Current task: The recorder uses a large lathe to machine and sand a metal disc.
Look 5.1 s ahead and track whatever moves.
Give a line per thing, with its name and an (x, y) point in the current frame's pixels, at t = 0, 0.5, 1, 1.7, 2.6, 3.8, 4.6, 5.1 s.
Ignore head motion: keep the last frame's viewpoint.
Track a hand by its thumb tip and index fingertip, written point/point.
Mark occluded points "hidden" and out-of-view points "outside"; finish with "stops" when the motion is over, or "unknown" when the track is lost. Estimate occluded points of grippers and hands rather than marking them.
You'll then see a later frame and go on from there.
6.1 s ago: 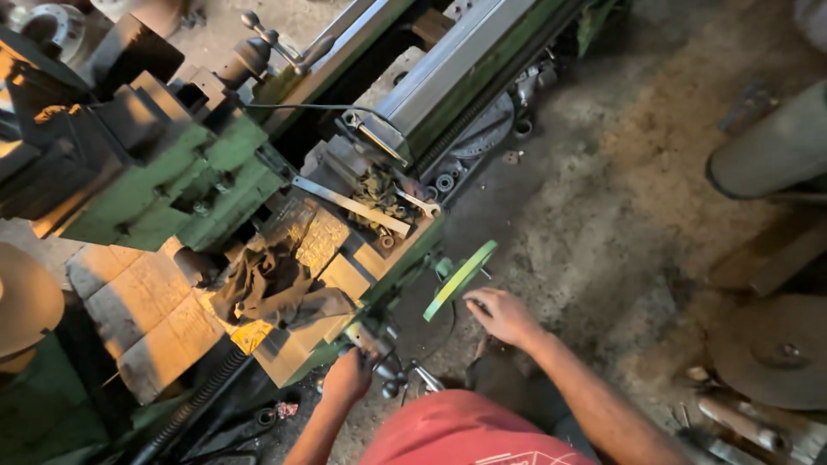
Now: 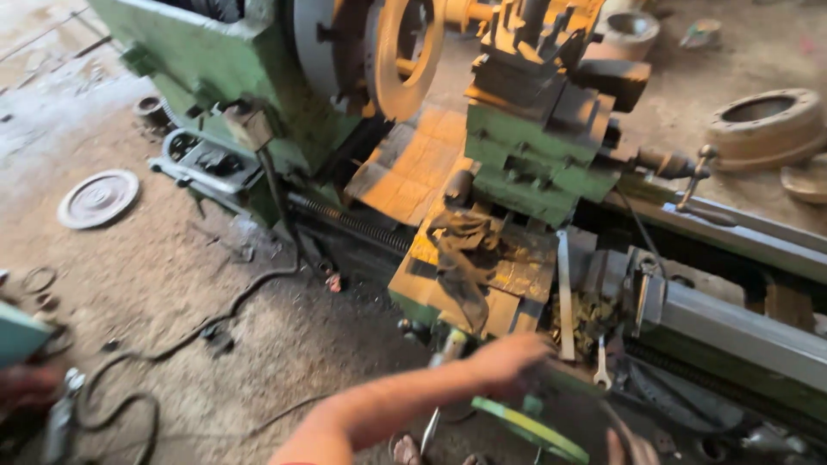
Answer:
small abrasive disc: (618, 426) (468, 347) (436, 307) (419, 193) (397, 162) (365, 142) (367, 121) (379, 45)
large lathe chuck: (329, 45) (329, 45) (329, 45) (340, 21) hidden (289, 43) (287, 28) (286, 18)
large metal ring disc: (404, 49) (404, 49) (383, 34) (395, 42) (369, 50) stops
left hand: (538, 380)/(554, 359) (402, 219)/(412, 201) (387, 132)/(394, 90) (381, 55)/(388, 16) unknown
right hand: (597, 433)/(605, 423) (469, 348)/(474, 346) (434, 313)/(440, 312) (419, 192)/(420, 196) (398, 155)/(399, 161) (356, 144)/(382, 118) (363, 136)/(372, 107) (377, 36)/(380, 39)

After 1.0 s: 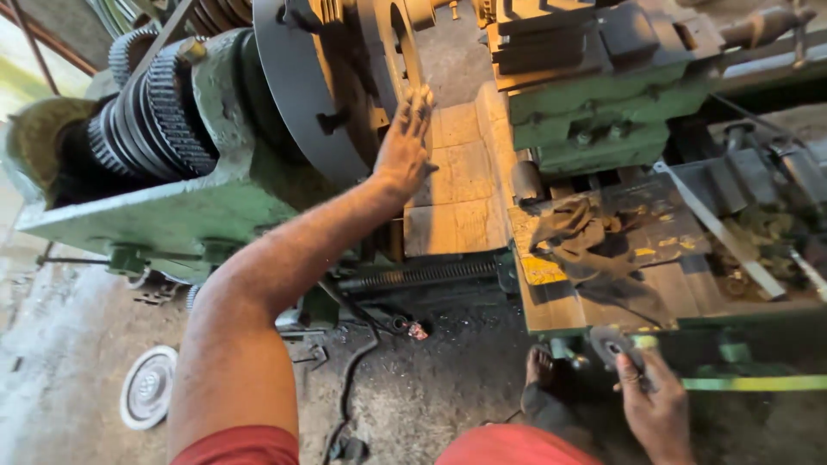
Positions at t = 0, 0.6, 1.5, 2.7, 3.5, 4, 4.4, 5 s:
small abrasive disc: (615, 350) (503, 218) (454, 191) (408, 187) (403, 164) (367, 60) (345, 47) (339, 58)
large lathe chuck: (317, 84) (326, 60) hidden (243, 109) (235, 95) (228, 82) (220, 90) (201, 94)
large metal ring disc: (398, 52) (405, 51) (355, 70) stops
left hand: (434, 165)/(421, 111) (390, 77)/(375, 20) unknown
right hand: (621, 361)/(620, 353) (505, 217)/(505, 220) (452, 183)/(453, 187) (399, 194)/(406, 146) (407, 183)/(402, 145) (365, 52)/(359, 51) (324, 30)/(316, 43) (331, 3)/(323, 44)

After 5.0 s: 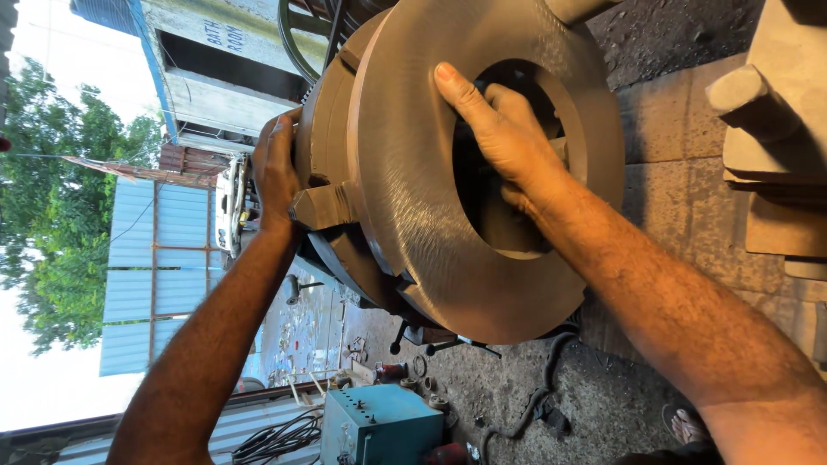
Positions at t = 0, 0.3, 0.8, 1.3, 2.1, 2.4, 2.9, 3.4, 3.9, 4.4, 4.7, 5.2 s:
small abrasive disc: (474, 152) (473, 153) (595, 234) (549, 389) (615, 303) (643, 308) (580, 295) (536, 288) (566, 354) (546, 326) (576, 384) (714, 319)
large lathe chuck: (329, 187) (333, 185) (337, 180) (343, 178) (348, 178) (357, 168) (353, 167) (341, 189) (330, 182) (349, 181) (352, 171) (406, 162)
left hand: (279, 120)/(305, 113) (284, 121)/(310, 114) (292, 119)/(321, 115) (289, 118)/(314, 115) (305, 109)/(336, 107) (317, 101)/(336, 102) (310, 97)/(338, 98) (320, 133)/(322, 120) (294, 117)/(315, 110) (315, 114)/(330, 106) (309, 104)/(337, 103) (342, 65)/(359, 76)
right hand: (442, 80)/(452, 119) (441, 178)/(478, 130) (550, 260)/(576, 174) (516, 384)/(536, 277) (605, 302)/(660, 231) (637, 282)/(685, 238) (559, 262)/(573, 239) (487, 251)/(538, 252) (516, 334)/(537, 304) (498, 312)/(480, 237) (535, 353)/(531, 309) (728, 323)/(738, 301)

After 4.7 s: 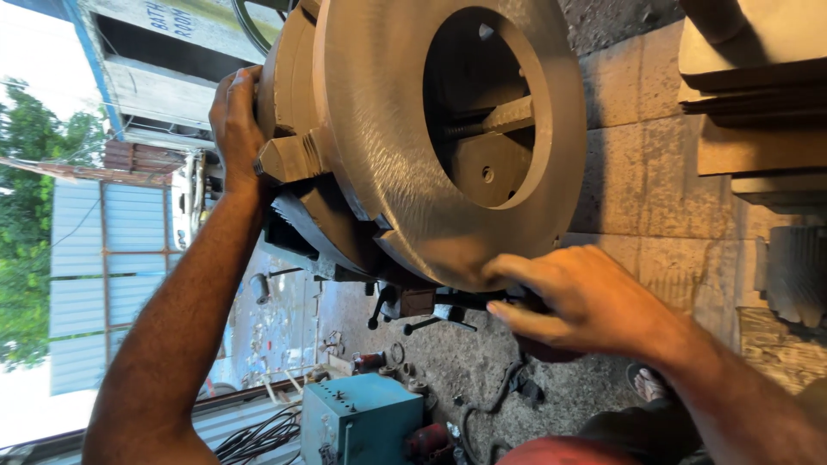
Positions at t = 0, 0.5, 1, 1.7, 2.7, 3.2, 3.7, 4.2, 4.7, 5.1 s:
small abrasive disc: (540, 329) (657, 254) (666, 251) (627, 250) (608, 263) (603, 270) (601, 269) (603, 260) (622, 271) (605, 272)
large lathe chuck: (295, 149) (338, 149) (356, 237) stops
black switch lever: (381, 304) (381, 304) (398, 292) (412, 281) (410, 282) (411, 279) (411, 278) (416, 276) (420, 274) (424, 269)
left hand: (236, 75)/(268, 74) (268, 30)/(289, 44) (326, 243)/(312, 231) (427, 279)/(416, 275) (431, 272)/(415, 283) (428, 275)/(414, 280) (426, 274)/(413, 279) (431, 274)/(419, 276) (428, 271)/(418, 269) (433, 279)/(420, 273)
right hand: (498, 305)/(491, 264) (669, 255)/(676, 234) (669, 250)/(667, 241) (623, 249)/(623, 247) (604, 260)/(613, 254) (598, 269)/(607, 258) (597, 262)/(607, 268) (596, 253)/(609, 262) (630, 259)/(622, 253) (616, 265)/(604, 265)

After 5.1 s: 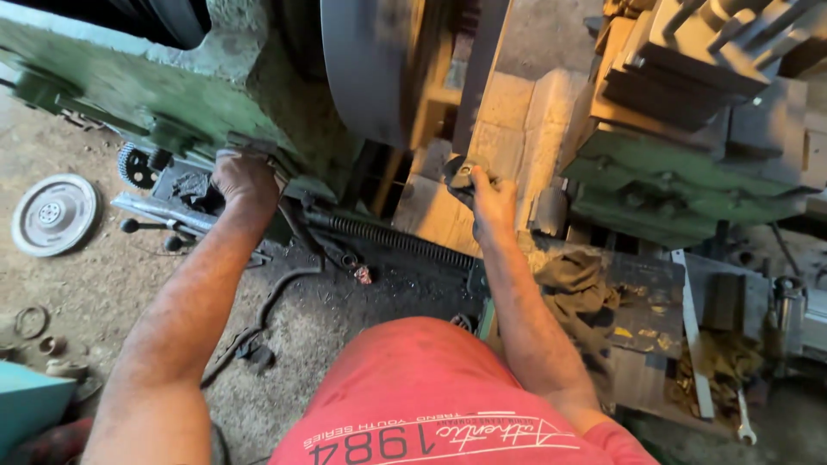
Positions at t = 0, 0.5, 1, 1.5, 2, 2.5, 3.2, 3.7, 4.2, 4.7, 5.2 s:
small abrasive disc: (464, 173) (462, 176) (453, 182) (444, 179) (446, 183) stops
left hand: (263, 180)/(245, 171) (445, 183)/(461, 183) (444, 181)/(453, 178) (444, 179)/(457, 183) stops
right hand: (474, 167)/(463, 169) (469, 171)/(462, 179) (459, 179)/(453, 186) (452, 180)/(453, 181) (459, 182)/(460, 184) (469, 184)/(464, 191) (471, 183)/(467, 190) (469, 184)/(465, 194) (465, 183)/(463, 188) stops

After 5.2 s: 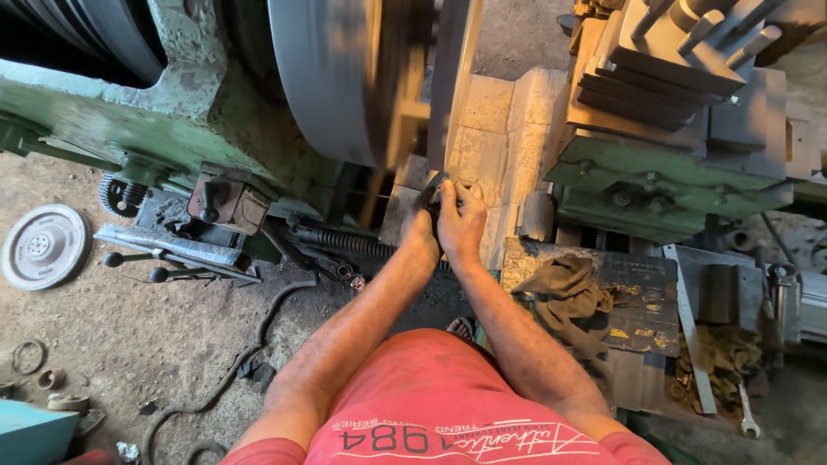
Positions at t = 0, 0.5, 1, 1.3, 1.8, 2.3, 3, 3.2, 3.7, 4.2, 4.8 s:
small abrasive disc: (432, 191) (431, 188) (433, 188) (435, 186) (437, 189) (440, 189) (457, 185) (456, 183) (444, 187) stops
right hand: (446, 183)/(445, 189) (447, 181)/(446, 186) (449, 181)/(448, 185) (451, 180)/(450, 182) (452, 181)/(454, 185) (455, 184)/(455, 183) (461, 190)/(462, 185) (459, 186)/(457, 187) stops

